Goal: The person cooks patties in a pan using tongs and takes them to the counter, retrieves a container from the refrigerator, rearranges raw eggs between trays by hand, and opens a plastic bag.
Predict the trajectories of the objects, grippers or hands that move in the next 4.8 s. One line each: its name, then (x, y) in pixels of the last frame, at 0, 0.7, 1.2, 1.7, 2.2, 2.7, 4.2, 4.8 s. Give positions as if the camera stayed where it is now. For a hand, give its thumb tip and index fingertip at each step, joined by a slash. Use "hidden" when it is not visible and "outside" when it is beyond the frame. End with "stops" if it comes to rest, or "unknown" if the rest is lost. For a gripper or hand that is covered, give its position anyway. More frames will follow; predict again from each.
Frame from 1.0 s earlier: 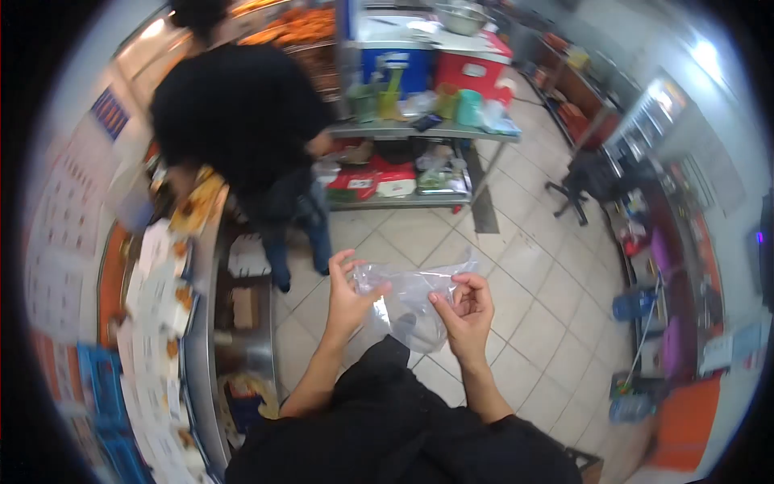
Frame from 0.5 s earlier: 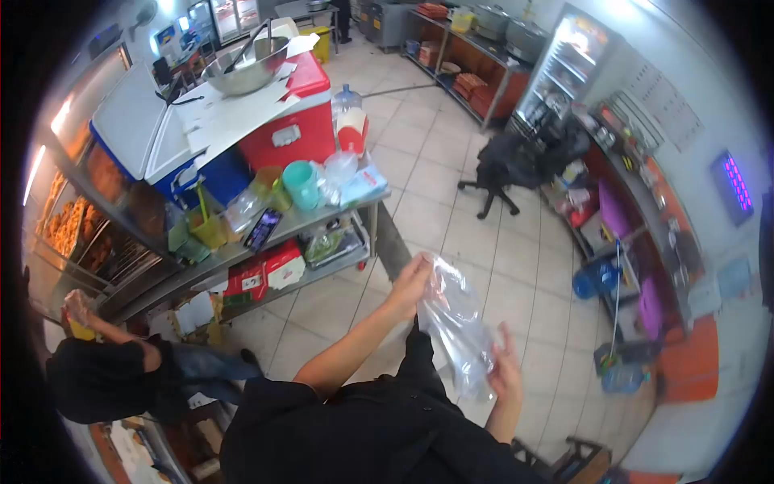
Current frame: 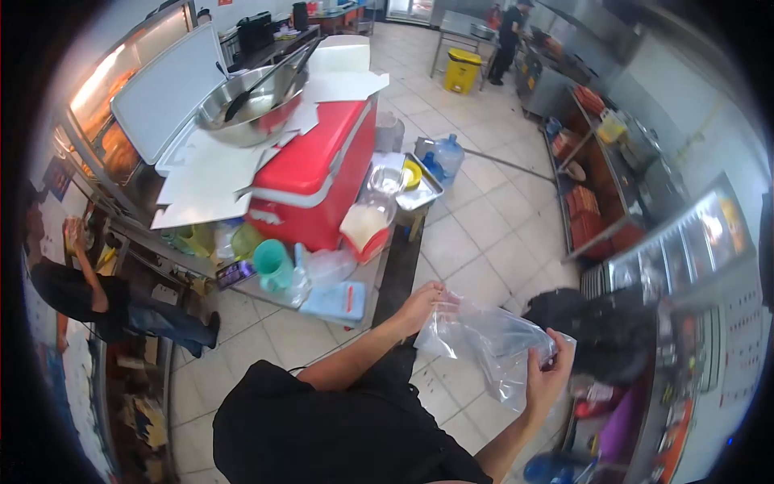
clear plastic bag: (493, 345) (570, 191) (568, 122) (566, 101) (569, 93) (576, 97) (572, 79) (586, 82)
left hand: (444, 292)/(445, 291) (540, 172)/(537, 173) (538, 121)/(539, 122) (555, 82)/(557, 85) (544, 70)/(546, 72) (562, 82)/(561, 81) (569, 71)/(569, 71) (573, 77)/(576, 78)
right hand: (533, 353)/(547, 337) (599, 190)/(598, 175) (589, 126)/(588, 117) (579, 118)/(576, 118) (584, 105)/(581, 103) (582, 97)/(580, 103) (565, 78)/(564, 78) (584, 81)/(591, 85)

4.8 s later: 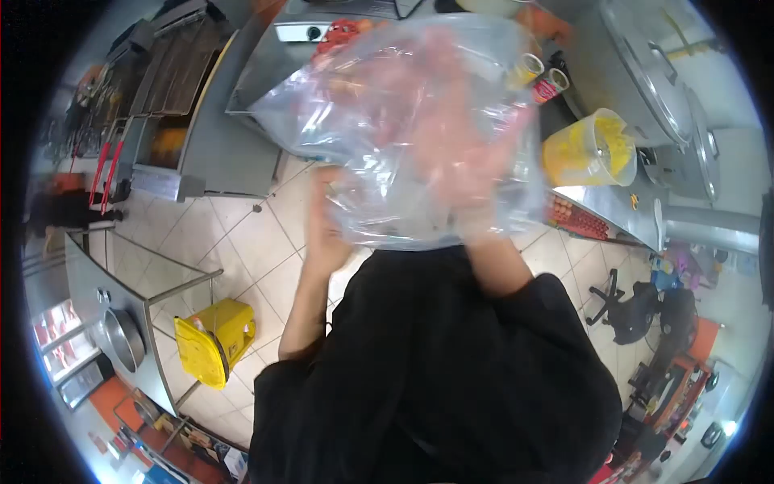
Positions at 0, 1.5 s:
clear plastic bag: (405, 131) (258, 60)
left hand: (367, 212)/(353, 180) (203, 71)/(210, 70)
right hand: (403, 140)/(414, 90) (297, 92)/(296, 89)

